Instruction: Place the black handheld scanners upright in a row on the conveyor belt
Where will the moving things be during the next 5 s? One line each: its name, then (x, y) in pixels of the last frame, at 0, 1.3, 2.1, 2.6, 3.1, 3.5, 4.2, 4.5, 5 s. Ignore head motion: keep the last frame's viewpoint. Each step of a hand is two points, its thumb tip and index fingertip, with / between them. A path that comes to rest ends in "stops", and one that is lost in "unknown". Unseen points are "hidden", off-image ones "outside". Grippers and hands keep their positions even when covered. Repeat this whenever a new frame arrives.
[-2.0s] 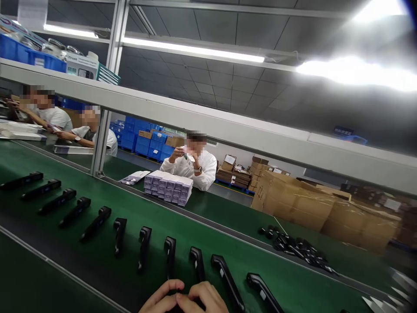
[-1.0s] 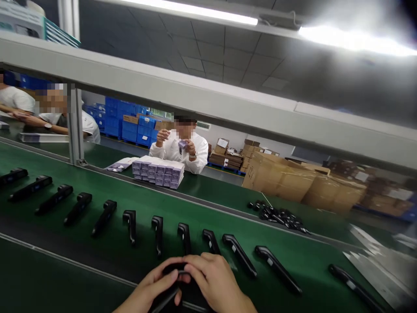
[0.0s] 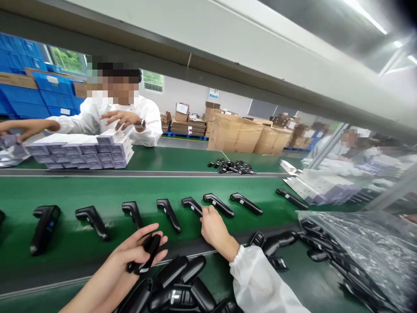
black scanner cover: (151, 247) (205, 217) hidden hidden hidden hidden hidden hidden hidden
black scanner cover: hidden (172, 235) (185, 225) (204, 215) hidden hidden hidden hidden hidden
black scanner cover: hidden hidden (169, 253) (168, 244) (181, 224) (198, 218) (212, 214) hidden hidden
black scanner cover: hidden hidden hidden hidden hidden hidden (176, 251) (182, 230) (201, 217)
black scanner cover: hidden hidden hidden hidden hidden hidden hidden (169, 277) (176, 269)
left hand: (152, 251)/(156, 227) (181, 239)/(173, 217) (187, 236)/(179, 231) (174, 227)/(176, 221) (179, 228)/(170, 229) (191, 255)/(192, 236) (184, 257)/(183, 246) (182, 226)/(179, 231) (171, 277)/(179, 267)
right hand: (205, 219)/(202, 209) (208, 222)/(202, 206) (197, 223)/(195, 217) (209, 220)/(203, 207) (206, 213)/(206, 205) (196, 219)/(193, 205) (214, 216)/(209, 206) (199, 220)/(197, 208) (204, 222)/(200, 209)

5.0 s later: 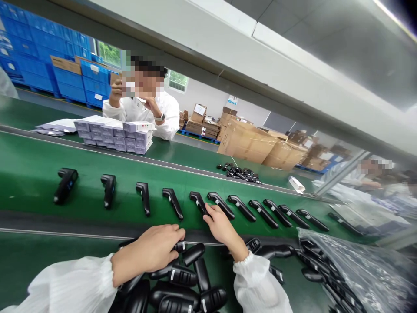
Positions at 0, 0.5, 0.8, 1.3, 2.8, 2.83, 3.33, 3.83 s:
black scanner cover: (179, 246) (192, 227) (195, 209) hidden hidden hidden hidden hidden
black scanner cover: hidden hidden hidden hidden (181, 230) (181, 230) (191, 206) hidden
left hand: (172, 252)/(180, 246) (195, 224)/(187, 228) (195, 228)/(192, 225) (183, 251)/(190, 245) (170, 228)/(185, 228) (171, 230)/(187, 227) (193, 286)/(204, 283) (185, 263)/(192, 261)
right hand: (207, 215)/(204, 203) (207, 207)/(209, 201) (194, 214)/(191, 209) (203, 211)/(203, 203) (180, 215)/(181, 219) (181, 215)/(182, 218) (191, 209)/(190, 201) (197, 199)/(197, 195)

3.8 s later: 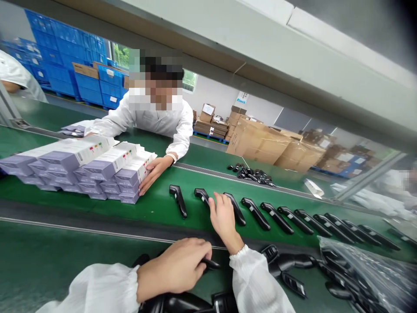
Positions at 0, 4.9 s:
left hand: (201, 266)/(208, 264) (41, 272)/(71, 248)
right hand: (210, 200)/(210, 196) (112, 203)/(117, 195)

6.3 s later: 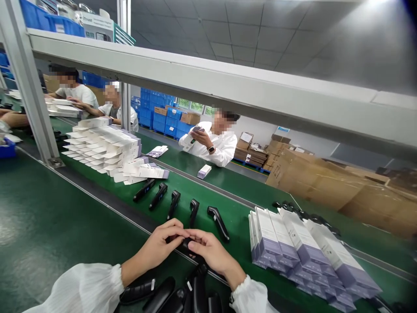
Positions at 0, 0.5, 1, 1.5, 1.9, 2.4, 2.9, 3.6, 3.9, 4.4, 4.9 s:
black scanner cover: (186, 245) (190, 225) hidden hidden hidden hidden hidden hidden hidden hidden hidden
black scanner cover: hidden (167, 268) (156, 243) (149, 221) (166, 209) hidden hidden hidden hidden hidden hidden
black scanner cover: hidden hidden hidden hidden (122, 244) (113, 234) (110, 195) (147, 196) hidden hidden hidden
black scanner cover: hidden hidden hidden hidden hidden hidden hidden hidden hidden (68, 212) (80, 186)
left hand: (185, 236)/(189, 237) (173, 284)/(182, 272) (150, 256)/(160, 244) (144, 217)/(142, 218) (115, 248)/(134, 245) (104, 242)/(117, 236) (109, 200)/(113, 199) (73, 227)/(80, 228) (77, 219)/(78, 225) (66, 215)/(72, 216) (81, 184)/(91, 185)
right hand: (188, 247)/(181, 234) (190, 227)/(187, 217) (191, 215)/(194, 207) (145, 224)/(137, 219) (165, 212)/(164, 203) (157, 199)/(162, 191) (106, 195)/(115, 193) (144, 197)/(146, 193) (149, 199)/(156, 192) (119, 210)/(119, 214) (116, 212)/(115, 208)

